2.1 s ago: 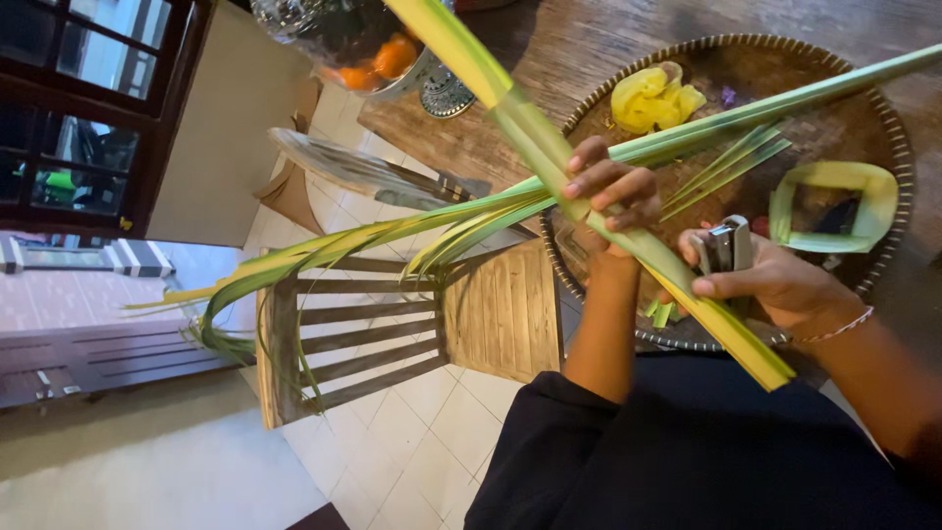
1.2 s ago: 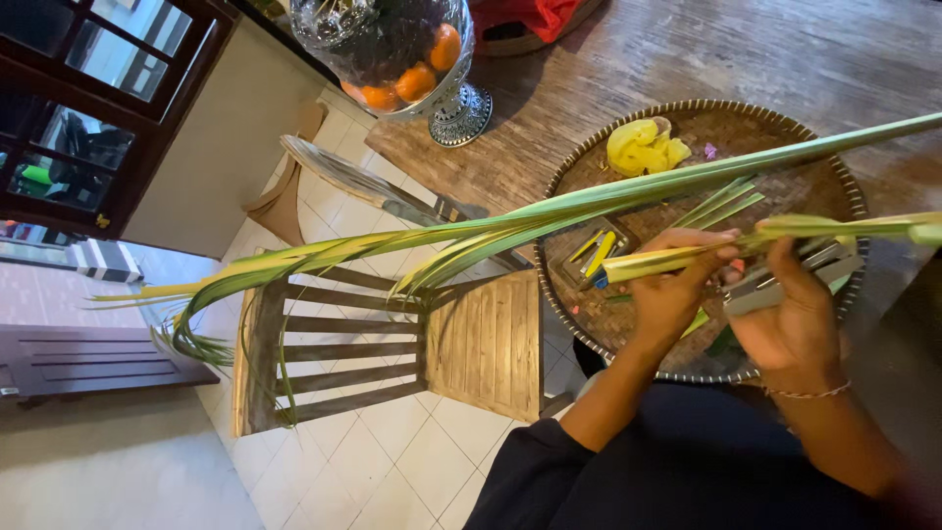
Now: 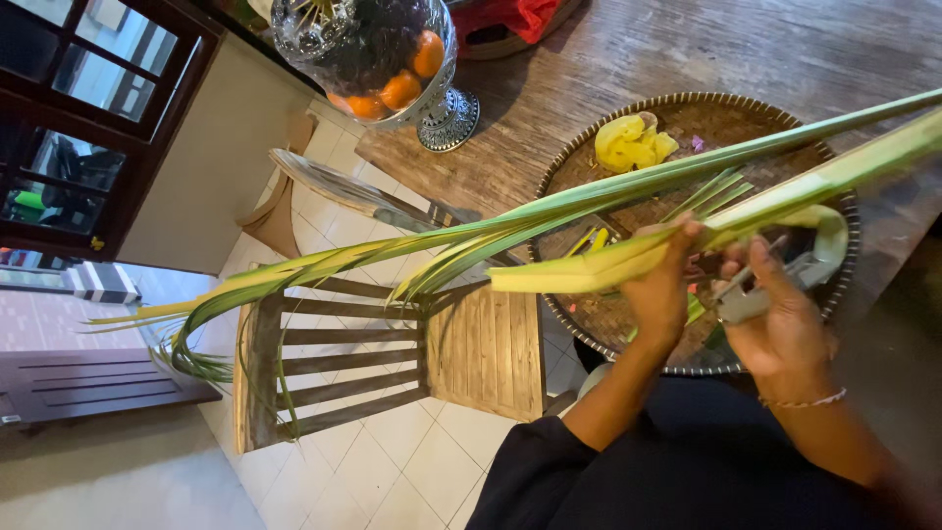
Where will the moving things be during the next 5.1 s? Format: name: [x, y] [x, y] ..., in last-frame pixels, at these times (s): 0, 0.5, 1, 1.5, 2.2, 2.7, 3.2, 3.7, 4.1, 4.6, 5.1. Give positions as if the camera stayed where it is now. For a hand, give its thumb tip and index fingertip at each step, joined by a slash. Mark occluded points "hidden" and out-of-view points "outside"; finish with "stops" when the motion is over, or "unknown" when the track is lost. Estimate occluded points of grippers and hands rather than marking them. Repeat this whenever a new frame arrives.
metal stapler: [768, 289] [774, 287] [780, 284] [788, 294] [782, 297] [803, 276] [842, 220] [782, 203] [851, 202] [728, 254] [793, 256]
wide yellow-green palm leaf strip: [714, 228] [726, 253] [736, 244] [736, 257] [715, 259] [701, 254] [733, 164] [692, 156] [693, 160] [689, 206] [724, 249]
tapered yellow-green palm leaf strip: hidden hidden hidden hidden hidden hidden hidden [721, 113] [779, 167] stops
left hand: [690, 229]/[686, 219] [712, 250]/[706, 247] [636, 224]/[646, 224] [712, 251]/[705, 241] [741, 245]/[719, 236] [763, 282]/[750, 271] [666, 171]/[664, 167] [656, 157]/[625, 144] [577, 172]/[588, 149] [650, 217]/[628, 200] [695, 260]/[698, 255]
right hand: [762, 248]/[760, 241] [789, 235]/[778, 236] [786, 247]/[795, 226] [802, 248]/[800, 236] [782, 254]/[808, 242] [804, 249]/[766, 248] [876, 165]/[868, 165] [802, 152]/[782, 156] [874, 143]/[849, 145] [728, 221]/[720, 220] [754, 242]/[756, 217]

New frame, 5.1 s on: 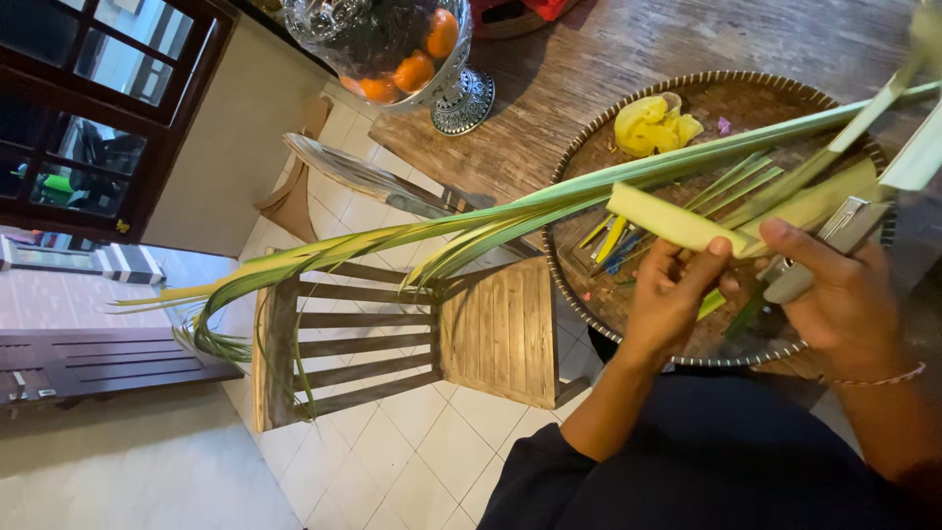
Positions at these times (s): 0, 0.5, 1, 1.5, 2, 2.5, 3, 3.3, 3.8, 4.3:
metal stapler: [824, 247] [846, 265] [763, 279] [784, 249] [780, 261] [745, 275] [796, 264] [803, 259] [804, 253] [792, 279]
wide yellow-green palm leaf strip: [751, 238] [760, 265] [734, 234] [697, 232] [705, 233] [696, 251] [725, 259] [725, 263] [726, 260] [721, 247]
left hand: [719, 250]/[722, 245] [729, 284]/[728, 266] [702, 286]/[688, 248] [670, 261]/[656, 233] [606, 230]/[610, 209] [693, 258]/[696, 248] [715, 269]/[719, 250] [707, 276]/[707, 253] [724, 274]/[718, 252] [705, 275]/[698, 242]
right hand: [783, 231]/[786, 205] [774, 267]/[775, 235] [764, 318]/[749, 242] [760, 286]/[777, 215] [790, 224]/[784, 214] [749, 225]/[743, 227] [752, 240]/[754, 238] [755, 244]/[752, 249] [752, 245]/[754, 250] [787, 294]/[791, 222]

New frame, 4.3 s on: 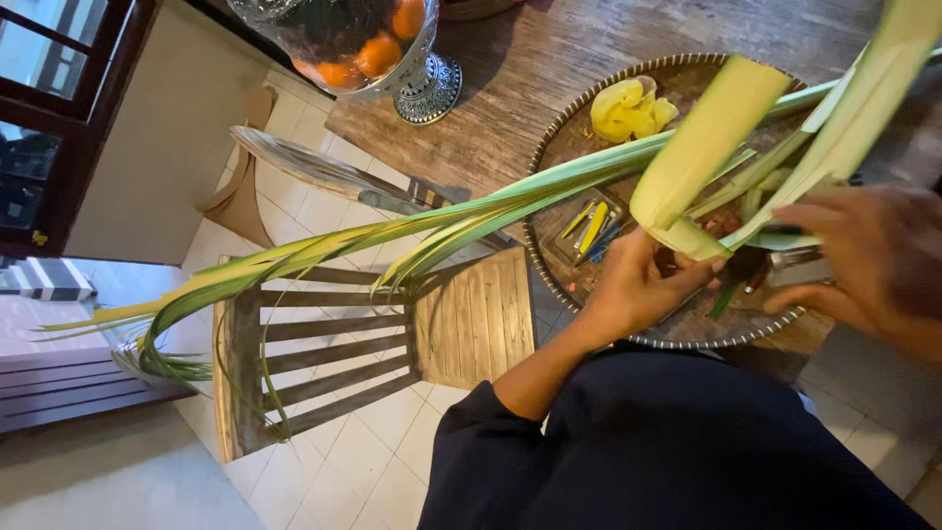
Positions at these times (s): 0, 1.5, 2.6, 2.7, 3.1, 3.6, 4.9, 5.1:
metal stapler: [798, 265] [811, 285] [783, 264] [780, 267] [814, 256] [863, 265] [907, 209] [908, 189]
wide yellow-green palm leaf strip: [729, 236] [743, 225] [766, 175] [780, 174] [772, 170] [741, 214] [757, 194] [718, 218]
left hand: [717, 265]/[707, 231] [735, 234]/[752, 234] [733, 276]/[719, 219] [741, 273]/[725, 219] [714, 266]/[703, 216] [624, 207]/[669, 190] [753, 266]/[753, 248] [741, 279]/[720, 241]
right hand: [793, 280]/[796, 208] [873, 222]/[844, 237] [777, 300]/[770, 230] [764, 297]/[767, 231] [789, 287]/[800, 233] [830, 225]/[866, 204] [807, 239]/[835, 211] [821, 253]/[841, 202]

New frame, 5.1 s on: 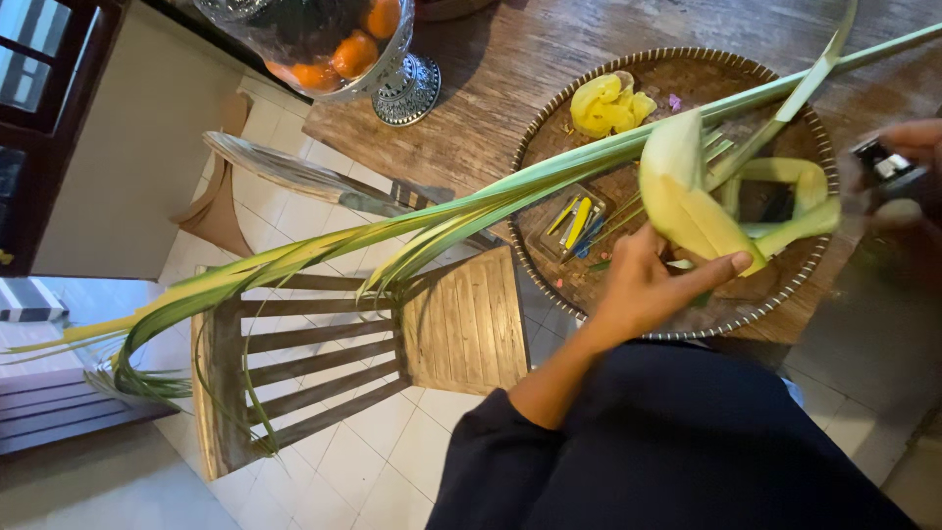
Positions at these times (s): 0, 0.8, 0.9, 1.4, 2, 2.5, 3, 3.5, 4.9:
metal stapler: [888, 169] [809, 238] [819, 224] [855, 225] [852, 246] [831, 257] [803, 263] [758, 296] [818, 263]
wide yellow-green palm leaf strip: [706, 206] [718, 216] [748, 208] [779, 211] [766, 224] [745, 265] [736, 242] [743, 242] [754, 213]
tapered yellow-green palm leaf strip: [780, 118] [780, 118] [780, 118] [780, 118] [780, 118] [780, 118] [780, 118] [780, 118] [729, 145]
left hand: [733, 265]/[709, 230] [723, 261]/[710, 191] [714, 245]/[725, 179] [685, 261]/[680, 220] [709, 264]/[709, 236] [705, 262]/[712, 244] [726, 273]/[723, 249] [726, 274]/[719, 259] [647, 222]/[653, 203]
right hand: [808, 236]/[823, 186] [762, 286]/[766, 247] [758, 267]/[760, 246] [815, 198]/[811, 187] [772, 237]/[824, 223] [746, 243]/[790, 242] [809, 262]/[781, 240] [748, 313]/[739, 269] [789, 244]/[798, 248]

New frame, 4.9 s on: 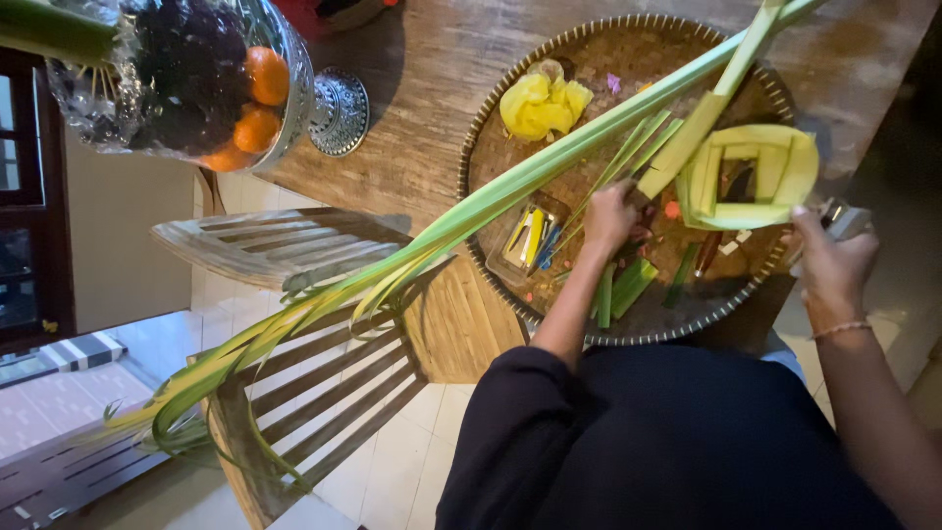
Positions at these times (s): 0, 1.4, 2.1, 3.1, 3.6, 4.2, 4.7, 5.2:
metal stapler: [835, 228] [819, 404] [841, 413] [770, 402] [825, 421] [823, 318] [730, 349] [833, 361]
wide yellow-green palm leaf strip: [754, 177] [771, 311] stops
tapered yellow-green palm leaf strip: [714, 103] [786, 319] [816, 330] [725, 334] [786, 357] [726, 306] [726, 308] [685, 345]
left hand: [630, 198]/[634, 175] [711, 352]/[691, 335] [742, 388]/[729, 375] [705, 402]/[697, 375] [712, 404]/[714, 386] [688, 381]/[643, 332] [665, 408]/[635, 352] [614, 392]/[597, 345]
right hand: [798, 209]/[809, 210] [754, 369]/[776, 320] [767, 379]/[793, 312] [736, 376]/[715, 336] [760, 385]/[778, 353] [778, 339]/[758, 305] [718, 388]/[715, 316] [824, 390]/[824, 328]

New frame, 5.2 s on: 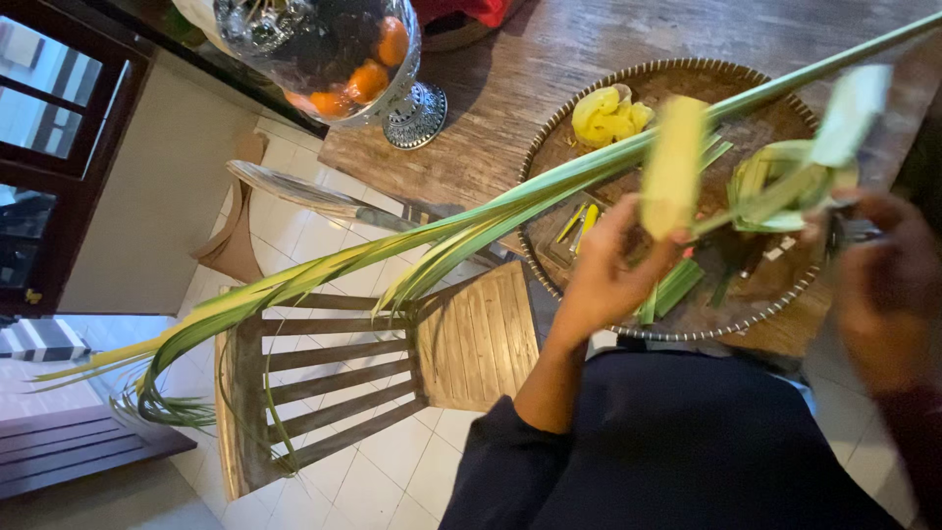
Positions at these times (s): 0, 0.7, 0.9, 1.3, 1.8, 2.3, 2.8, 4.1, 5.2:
metal stapler: [851, 228] [813, 239] [818, 238] [825, 234] [818, 216] [819, 212] [831, 190] [826, 252] [845, 214]
tapered yellow-green palm leaf strip: [736, 209] [736, 218] [742, 220] [740, 244] [733, 244] [726, 244] [741, 206] [720, 218] [727, 199]
left hand: [679, 239]/[668, 200] [723, 232]/[719, 221] [724, 237]/[728, 235] [739, 264]/[739, 251] [727, 255]/[730, 249] [732, 259]/[716, 260] [738, 259]/[719, 220] [636, 214]/[624, 177] [740, 236]/[709, 206]
right hand: [847, 245]/[841, 210] [786, 197]/[790, 203] [773, 211]/[785, 200] [769, 246]/[767, 236] [756, 221]/[759, 227] [743, 236]/[744, 207] [816, 202]/[808, 181] [806, 218]/[794, 210] [802, 245]/[816, 190]

